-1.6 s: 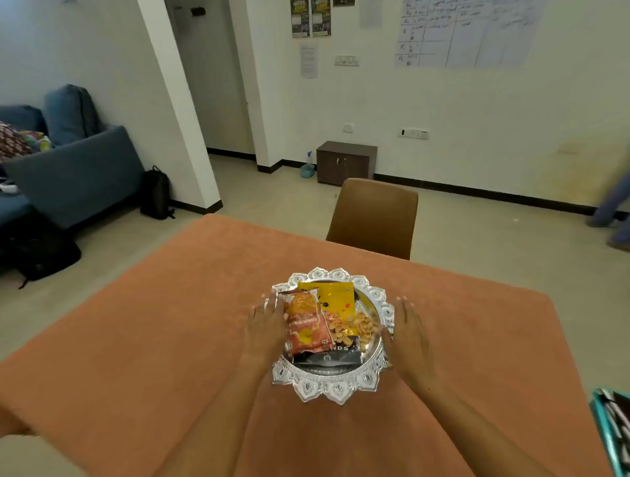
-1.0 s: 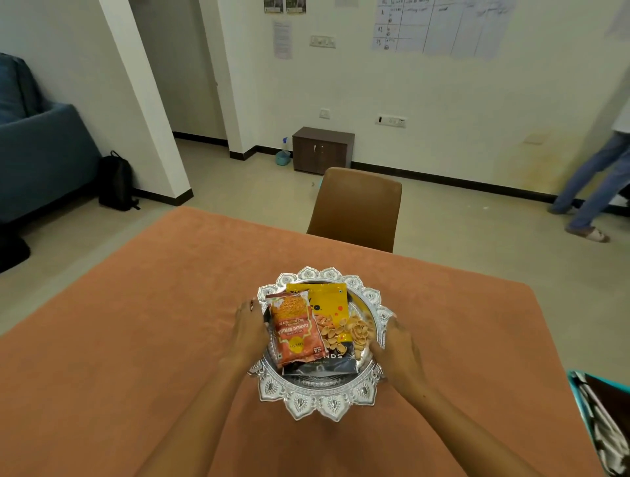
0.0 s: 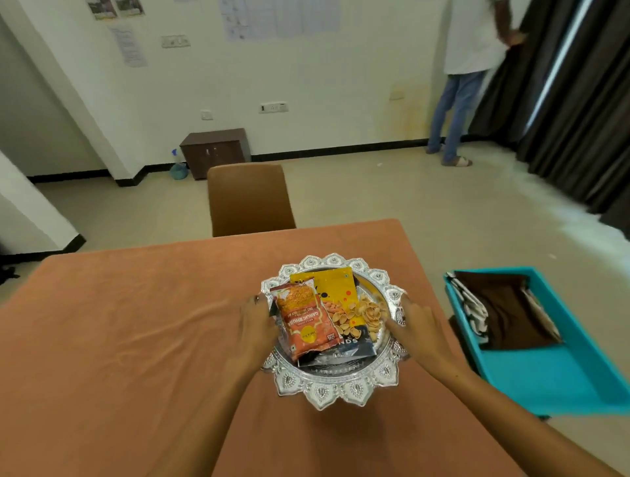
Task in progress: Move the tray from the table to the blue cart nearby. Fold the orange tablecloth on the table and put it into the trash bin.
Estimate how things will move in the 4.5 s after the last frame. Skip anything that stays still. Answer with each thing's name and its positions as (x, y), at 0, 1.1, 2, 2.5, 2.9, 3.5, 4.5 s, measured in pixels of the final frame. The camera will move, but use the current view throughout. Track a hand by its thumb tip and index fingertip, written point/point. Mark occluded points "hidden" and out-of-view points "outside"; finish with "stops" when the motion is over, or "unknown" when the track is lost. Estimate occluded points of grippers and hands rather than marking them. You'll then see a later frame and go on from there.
ornate silver tray with snack packets: (333, 329) (593, 361) (558, 370) (559, 378) (554, 380) (555, 367) (555, 367)
orange tablecloth: (202, 349) (202, 349) (202, 349) (202, 349) (202, 349) (202, 349) (293, 390)
left hand: (270, 315)/(270, 304) (551, 327)/(549, 313) (530, 348)/(522, 334) (537, 370)/(517, 344) (543, 407)/(511, 357) (557, 353)/(515, 348) (471, 461)/(460, 446)
right hand: (385, 315)/(397, 316) outside (623, 370)/outside (625, 374)/outside outside (601, 359)/(597, 337) (491, 449)/(479, 410)

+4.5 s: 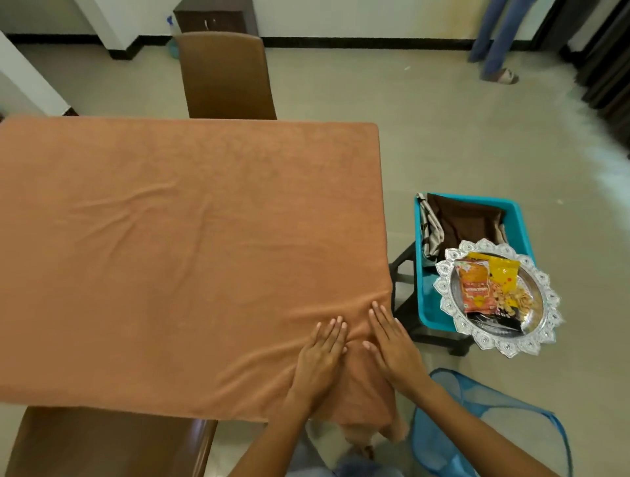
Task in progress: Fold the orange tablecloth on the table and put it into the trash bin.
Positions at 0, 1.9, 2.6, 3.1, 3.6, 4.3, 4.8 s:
orange tablecloth: (202, 266) (204, 235) (220, 232) (213, 234) (206, 237) (234, 231) (194, 242)
left hand: (343, 343)/(345, 333) (237, 192)/(234, 175) (242, 191)/(239, 175) unknown
right hand: (364, 337)/(372, 308) (274, 175)/(282, 164) (308, 158)/(311, 145) unknown

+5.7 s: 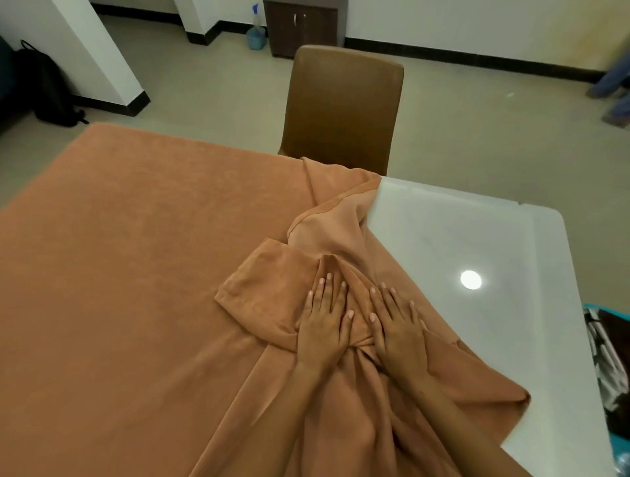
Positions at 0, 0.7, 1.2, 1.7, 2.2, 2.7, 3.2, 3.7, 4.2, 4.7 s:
orange tablecloth: (222, 300) (200, 315) (188, 323) (183, 308) (219, 292) (214, 299) (207, 279) (214, 276) (211, 271) (183, 274)
left hand: (347, 311)/(340, 284) (312, 441)/(298, 398) outside/(301, 446) outside/(220, 457) outside/(71, 460) (103, 429)/(66, 411) (217, 327)/(193, 295) (304, 307)/(294, 280) (295, 325)/(293, 302) outside/(216, 449)
right hand: (375, 315)/(375, 290) (379, 449)/(384, 395) (408, 431)/(394, 394) (329, 349)/(332, 312) (74, 461)/(100, 383) (113, 406)/(95, 394) (300, 276)/(290, 266) (328, 296)/(332, 266) (324, 306)/(332, 292) outside/(242, 465)

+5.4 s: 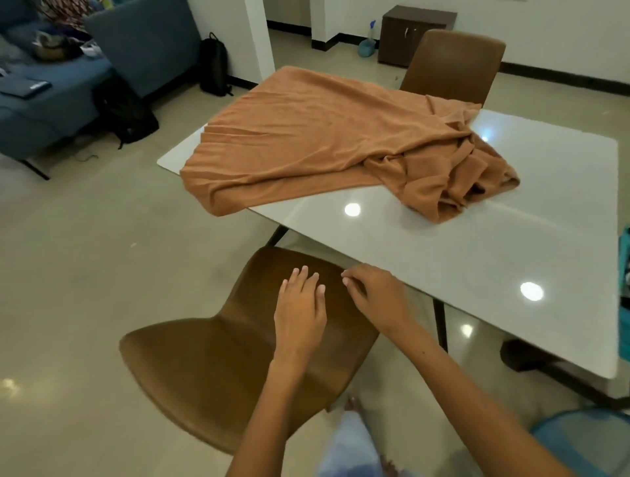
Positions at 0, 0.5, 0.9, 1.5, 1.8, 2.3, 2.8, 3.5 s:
orange tablecloth: (345, 143) (345, 143) (345, 143) (345, 143) (331, 159) (337, 172) (372, 171) (388, 178)
left hand: (320, 285)/(317, 274) (133, 314)/(149, 290) (91, 262)/(110, 246) (153, 155)/(169, 153) (184, 148)/(200, 149) (218, 167)/(233, 156) (297, 126)/(308, 119) (320, 120)/(325, 117)
right hand: (345, 278)/(341, 275) (183, 299)/(185, 292) (126, 248)/(135, 244) (179, 159)/(182, 163) (199, 148)/(213, 154) (224, 164)/(233, 159) (341, 121)/(349, 122) (351, 126)/(364, 127)

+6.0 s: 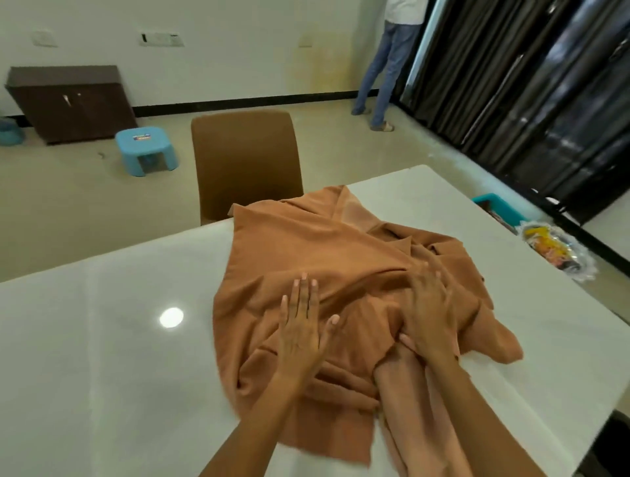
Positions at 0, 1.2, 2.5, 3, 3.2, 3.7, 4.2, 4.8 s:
orange tablecloth: (349, 305) (296, 351) (305, 368) (366, 337) (362, 339) (359, 350) (370, 344) (329, 320)
left hand: (332, 310)/(310, 281) (352, 346)/(343, 325) (245, 374)/(226, 339) (422, 315)/(411, 281) (403, 332)/(398, 321) (400, 340)/(398, 323) (391, 321)/(379, 290) (370, 286)/(360, 263)
right hand: (400, 284)/(406, 267) (341, 407)/(345, 369) (293, 344)/(275, 339) (400, 350)/(407, 318) (418, 364)/(437, 329) (403, 434)/(457, 368) (444, 323)/(442, 311) (354, 316)/(367, 278)

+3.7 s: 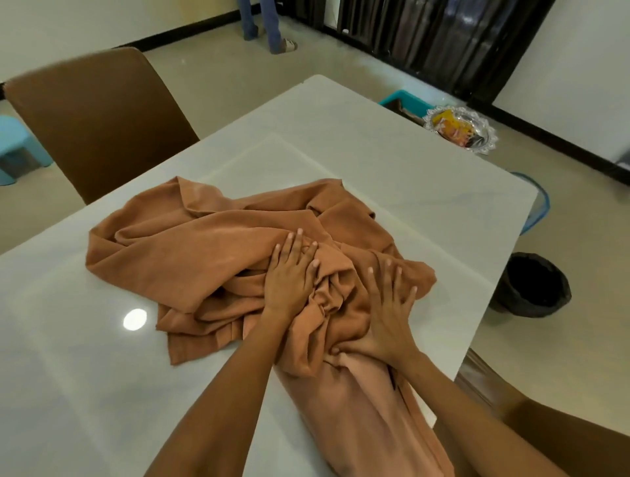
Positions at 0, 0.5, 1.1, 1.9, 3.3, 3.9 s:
orange tablecloth: (276, 285) (280, 276) (239, 268) (247, 333) (229, 342) (276, 365)
left hand: (314, 262)/(312, 247) (300, 247)/(281, 220) (264, 219)/(253, 200) (284, 306)/(279, 287) (240, 355)/(215, 315) (308, 337)/(279, 292)
right hand: (330, 343)/(370, 268) (338, 230)/(336, 220) (265, 255)/(271, 213) (299, 333)/(290, 286) (192, 270)/(149, 259) (311, 359)/(320, 324)

